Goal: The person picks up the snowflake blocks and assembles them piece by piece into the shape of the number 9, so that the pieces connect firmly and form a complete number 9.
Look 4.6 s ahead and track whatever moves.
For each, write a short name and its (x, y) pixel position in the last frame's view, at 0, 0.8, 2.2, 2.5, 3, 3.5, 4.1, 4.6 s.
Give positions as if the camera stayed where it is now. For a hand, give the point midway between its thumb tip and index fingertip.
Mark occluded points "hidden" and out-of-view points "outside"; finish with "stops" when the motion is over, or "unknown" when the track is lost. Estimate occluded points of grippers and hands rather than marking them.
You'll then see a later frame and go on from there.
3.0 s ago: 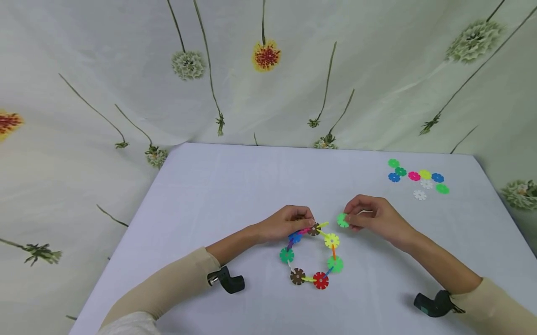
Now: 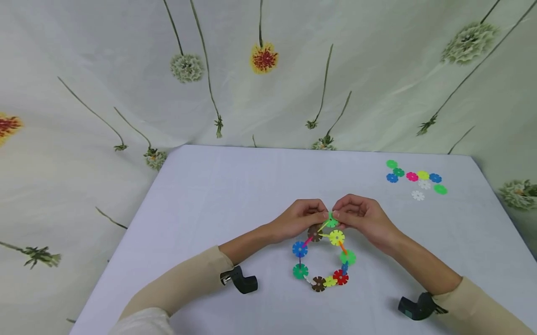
multicolored snowflake block assembly: (324, 256) (316, 254) (314, 253) (312, 253) (310, 254) (311, 253) (313, 256) (312, 258)
light green snowflake block: (331, 221) (325, 220) (321, 220) (319, 220) (318, 220) (319, 221) (320, 223) (321, 227)
blue snowflake block: (392, 178) (392, 178) (392, 176) (391, 176) (384, 178) (359, 192) (338, 213) (331, 219)
left hand: (316, 219) (309, 220) (306, 220) (305, 220) (303, 220) (303, 220) (305, 222) (307, 224)
right hand: (323, 212) (362, 194) (382, 176) (381, 176) (374, 176) (350, 191) (329, 211) (322, 218)

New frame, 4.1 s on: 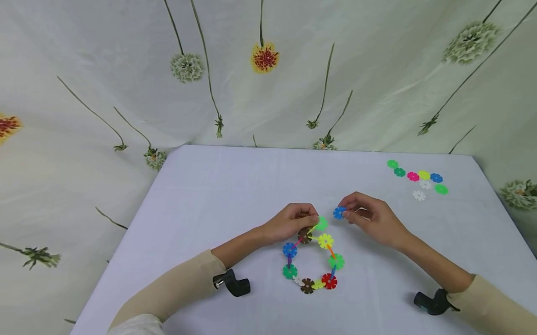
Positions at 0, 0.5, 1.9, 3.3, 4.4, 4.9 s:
blue snowflake block: (339, 213) (332, 219) stops
white snowflake block: (419, 195) (419, 195) (419, 195) (418, 193) (353, 208) (339, 214)
right hand: (330, 211) (323, 218) (333, 219) (409, 192) (345, 206) (331, 210)

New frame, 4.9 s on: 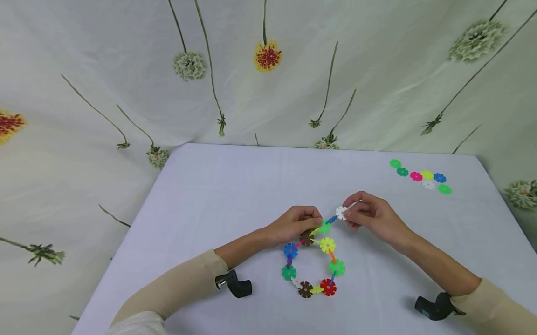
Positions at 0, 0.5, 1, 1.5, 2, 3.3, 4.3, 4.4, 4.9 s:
multicolored snowflake block assembly: (314, 259) (314, 259) (315, 257) (314, 256) (316, 256) (308, 255) (302, 254) stops
light green snowflake block: (325, 228) (324, 227) (325, 227) (326, 227) (327, 226) (316, 225) (311, 225) stops
blue snowflake block: (331, 220) (331, 220) (332, 219) (333, 220) (333, 220) (325, 218) (319, 217) stops
white snowflake block: (341, 213) (340, 213) (340, 214) (342, 214) (341, 212) (335, 214) (329, 213) stops
dark green snowflake block: (402, 171) (402, 171) (402, 171) (402, 171) (402, 171) (402, 171) (403, 168) (402, 169) (389, 179)
left hand: (310, 225) (309, 225) (311, 224) (314, 223) (315, 221) (319, 213) (314, 213) stops
right hand: (333, 209) (332, 210) (332, 211) (333, 213) (332, 211) (374, 191) (394, 168) (392, 167) (381, 175)

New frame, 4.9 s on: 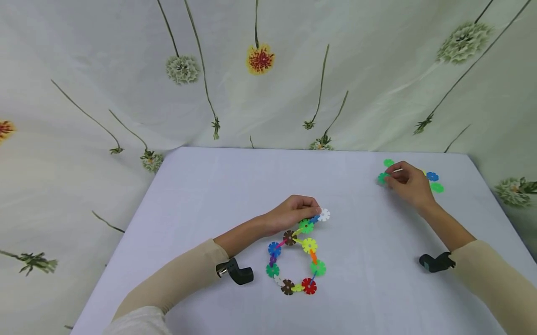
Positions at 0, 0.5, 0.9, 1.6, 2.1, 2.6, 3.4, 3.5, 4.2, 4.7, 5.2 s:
dark green snowflake block: (383, 179) (349, 199) (337, 209) (332, 212) stops
light green snowflake block: (388, 163) (388, 163) (388, 163) (388, 163) (388, 163) (388, 163) (388, 163) (388, 163) (388, 163) (387, 163) (366, 177)
right hand: (374, 175) (342, 196) (331, 207) (324, 211) (323, 212) (326, 213) (367, 174) (372, 170) (378, 163) (377, 161) (354, 172)

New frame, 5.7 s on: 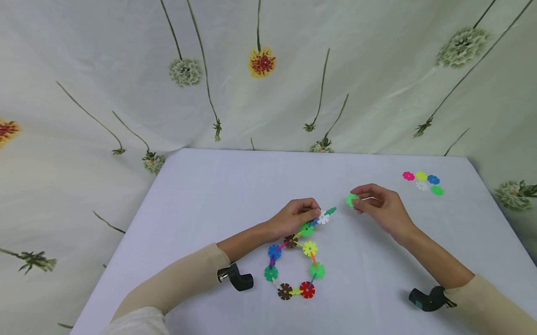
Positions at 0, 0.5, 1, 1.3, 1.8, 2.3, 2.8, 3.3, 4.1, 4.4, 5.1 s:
light green snowflake block: (352, 200) (342, 207) (339, 210) (338, 214) (338, 208) stops
pink snowflake block: (408, 176) (408, 176) (408, 176) (408, 176) (408, 176) (408, 176) (408, 175) (408, 174) (387, 181) (368, 191) (347, 208)
left hand: (309, 214) (310, 216) (310, 218) (312, 221) (320, 210) stops
right hand: (341, 196) (331, 204) (327, 206) (326, 209) (332, 203) (339, 203) (383, 182) (401, 175) (379, 180) (358, 191) (337, 208)

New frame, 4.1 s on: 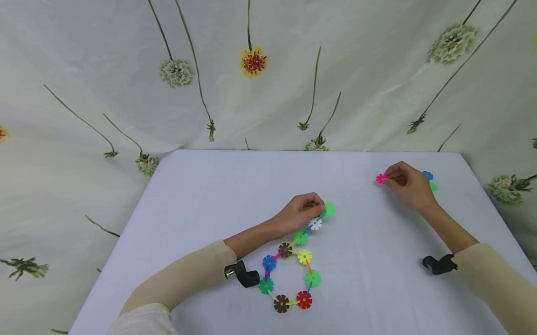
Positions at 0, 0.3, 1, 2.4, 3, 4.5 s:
pink snowflake block: (381, 179) (361, 189) (341, 206) (336, 204) (339, 207) (337, 208)
white snowflake block: (415, 182) (415, 182) (415, 182) (415, 182) (415, 182) (362, 204)
right hand: (373, 177) (353, 189) (332, 206) (357, 197) (412, 184) (353, 200)

